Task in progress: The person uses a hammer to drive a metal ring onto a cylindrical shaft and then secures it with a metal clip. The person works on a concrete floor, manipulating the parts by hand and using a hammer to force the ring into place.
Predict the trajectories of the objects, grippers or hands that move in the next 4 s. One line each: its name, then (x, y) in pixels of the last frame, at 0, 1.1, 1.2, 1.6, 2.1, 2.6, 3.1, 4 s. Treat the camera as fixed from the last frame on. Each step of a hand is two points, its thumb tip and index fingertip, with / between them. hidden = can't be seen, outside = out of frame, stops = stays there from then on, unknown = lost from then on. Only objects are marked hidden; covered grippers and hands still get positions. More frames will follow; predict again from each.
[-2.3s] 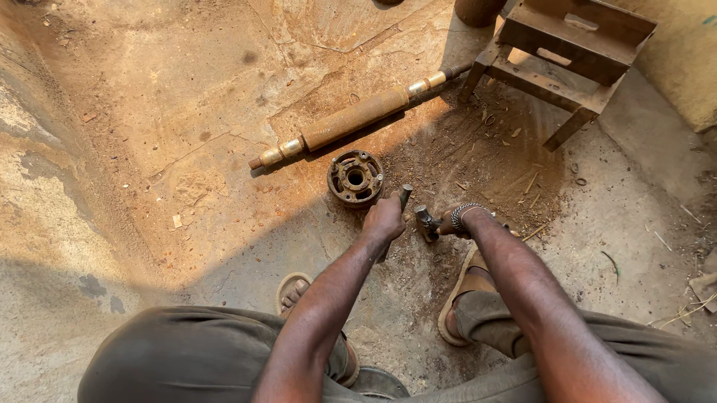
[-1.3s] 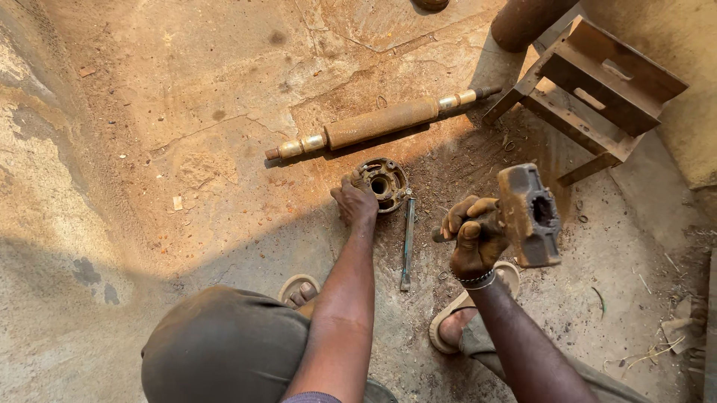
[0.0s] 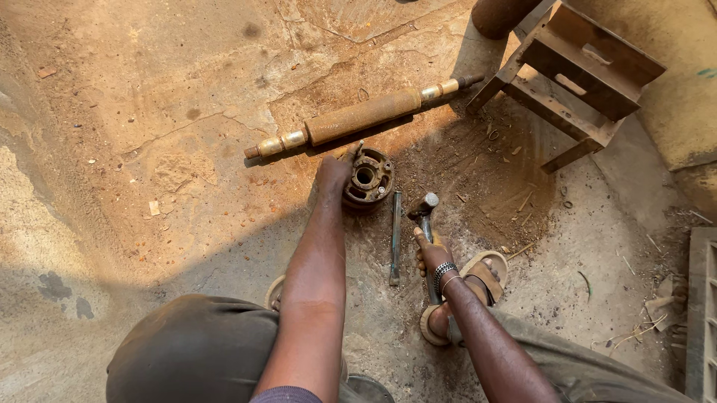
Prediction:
steel-handled club hammer: (427, 232) (425, 238) (420, 223) (502, 169) (461, 152) (436, 182) (502, 191) (433, 184)
left hand: (353, 147)/(339, 151) (366, 184)/(317, 165) (364, 178)/(320, 172) (357, 177)/(332, 162) (365, 180)/(344, 161) (368, 180)/(345, 160) (367, 178)/(346, 159) (369, 173)/(346, 158)
right hand: (415, 231)/(417, 241) (415, 235)/(416, 242) (410, 223)/(413, 228) (442, 169)/(455, 163) (438, 177)/(447, 173) (420, 205)/(427, 206) (449, 181)/(458, 187) (415, 207)/(423, 204)

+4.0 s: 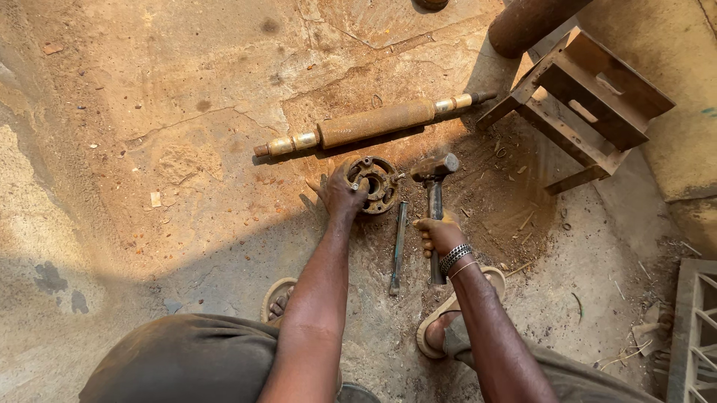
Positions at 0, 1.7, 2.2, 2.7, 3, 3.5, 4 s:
steel-handled club hammer: (435, 200) (672, 186) (459, 185) (417, 209) (471, 169) (412, 213) (503, 262)
rusty round metal housing with bolts: (371, 185) (367, 190) (367, 192) (366, 189) (365, 189) (355, 190) (334, 189)
left hand: (370, 182)/(348, 166) (365, 188)/(346, 166) (363, 189)/(342, 167) (363, 187)/(342, 165) (360, 188)/(337, 166) (356, 187)/(333, 167) (335, 185)/(321, 161)
right hand: (415, 222)/(423, 220) (567, 173)/(586, 183) (443, 215)/(453, 212) (413, 215)/(419, 216) (442, 197)/(454, 199) (410, 239)/(419, 232) (518, 277)/(520, 274)

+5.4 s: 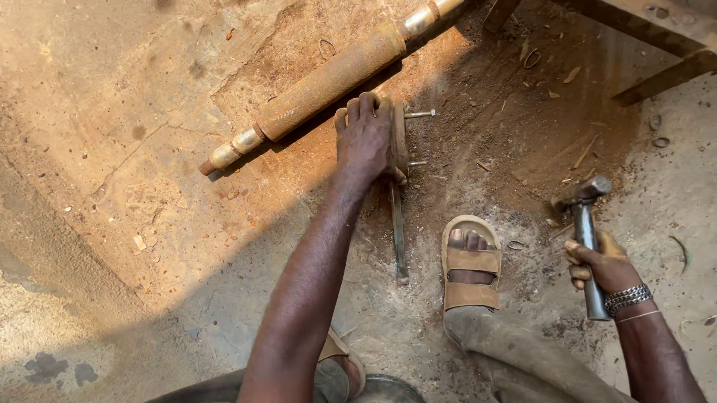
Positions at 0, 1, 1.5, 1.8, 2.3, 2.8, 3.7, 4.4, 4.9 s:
steel-handled club hammer: (585, 229) outside (575, 156) (496, 157) (688, 195) (547, 146) (675, 164) (669, 157) (428, 162)
rusty round metal housing with bolts: (388, 142) (378, 146) (362, 148) (365, 145) (361, 151) (352, 146) (338, 144) (333, 146) (333, 151)
left hand: (400, 175)/(384, 98) (387, 192)/(376, 105) (362, 177)/(370, 112) (365, 179)/(365, 113) (368, 186)/(355, 110) (362, 191)/(348, 108) (357, 179)/(326, 106) (354, 179)/(320, 108) (346, 193)/(324, 118)
right hand: (563, 244)/(571, 237) outside (525, 198)/(538, 191) (455, 177)/(470, 178) (578, 176)/(614, 171) (502, 203)/(518, 199) (642, 146)/(642, 160) (643, 143)/(637, 167) (419, 202)/(424, 193)

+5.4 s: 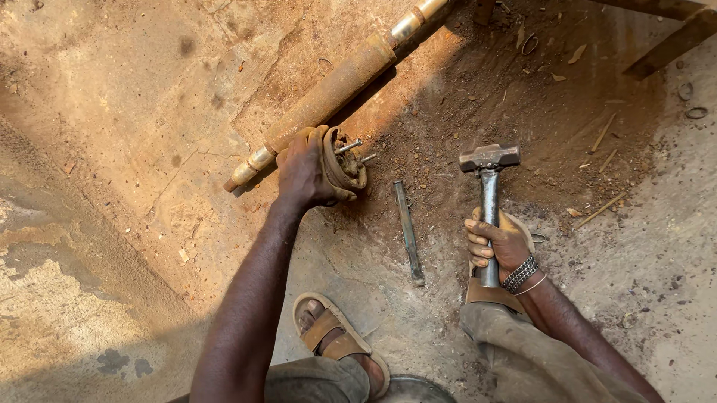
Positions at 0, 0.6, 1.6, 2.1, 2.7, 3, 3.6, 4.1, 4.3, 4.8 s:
steel-handled club hammer: (490, 196) (496, 204) (494, 206) (443, 194) (466, 157) (451, 206) (590, 164) (546, 129) (635, 152) (542, 119)
rusty round metal housing with bolts: (337, 163) (328, 158) (327, 165) (341, 176) (337, 179) (337, 177) (335, 175) (333, 179) (332, 178) (328, 183)
left hand: (358, 200)/(324, 127) (319, 172)/(298, 138) (342, 198)/(292, 134) (348, 211)/(321, 147) (350, 210)/(321, 149) (342, 208)/(319, 148) (346, 207)/(314, 145) (338, 207)/(312, 150) (347, 213)/(309, 154) (344, 213)/(306, 158)
right hand: (473, 226)/(476, 219) (488, 223)/(480, 220) (485, 222)/(482, 226) (439, 236)/(452, 232) (439, 213)/(456, 209) (404, 202)/(412, 214) (518, 157)/(533, 165) (523, 182)/(525, 179) (639, 93)/(632, 138) (514, 185)/(522, 179)

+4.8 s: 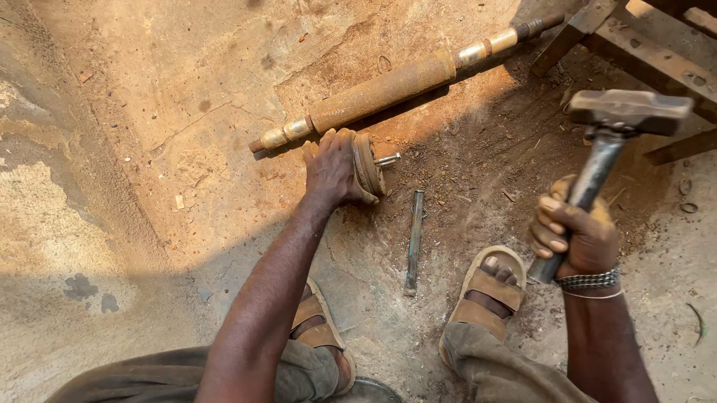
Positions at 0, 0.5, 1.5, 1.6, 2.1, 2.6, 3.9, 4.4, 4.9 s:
steel-handled club hammer: (602, 160) (470, 175) (684, 208) (675, 176) (601, 149) (408, 185) (372, 190) (523, 219) (519, 251)
rusty round metal housing with bolts: (364, 166) (357, 163) (350, 170) (346, 171) (328, 169) (327, 171) (300, 180) (305, 184) (348, 179)
left hand: (371, 199)/(350, 135) (374, 199)/(339, 133) (343, 185)/(331, 136) (340, 178)/(330, 132) (342, 207)/(308, 136) (332, 193)/(302, 132) (326, 212)/(285, 143) (300, 208)/(301, 144) (347, 207)/(350, 142)
right hand: (556, 213)/(564, 210) (451, 217)/(456, 214) outside (675, 141)/(661, 160) (563, 196)/(574, 194) (410, 219)/(413, 214) (366, 221)/(369, 218) (501, 246)/(503, 242) (498, 276)/(499, 278)

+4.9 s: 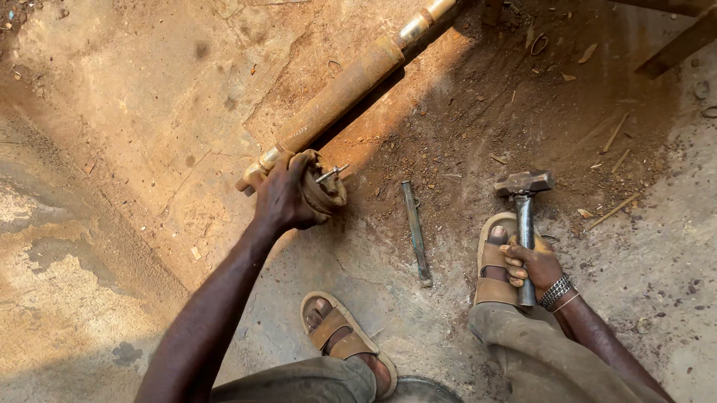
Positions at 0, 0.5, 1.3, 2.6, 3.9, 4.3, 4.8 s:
steel-handled club hammer: (524, 217) (604, 151) hidden (683, 184) (476, 163) (627, 89) (673, 157)
rusty round metal housing with bolts: (319, 190) (373, 146) (367, 141) (345, 154) (333, 165) (334, 166) (323, 175)
left hand: (326, 218)/(311, 154) (372, 176)/(357, 104) (362, 170)/(349, 104) (356, 187)/(321, 123) (336, 195)/(307, 134) (339, 200)/(305, 139) (329, 204)/(298, 142)
right hand: (507, 248)/(508, 250) (554, 177)/(559, 174) unknown

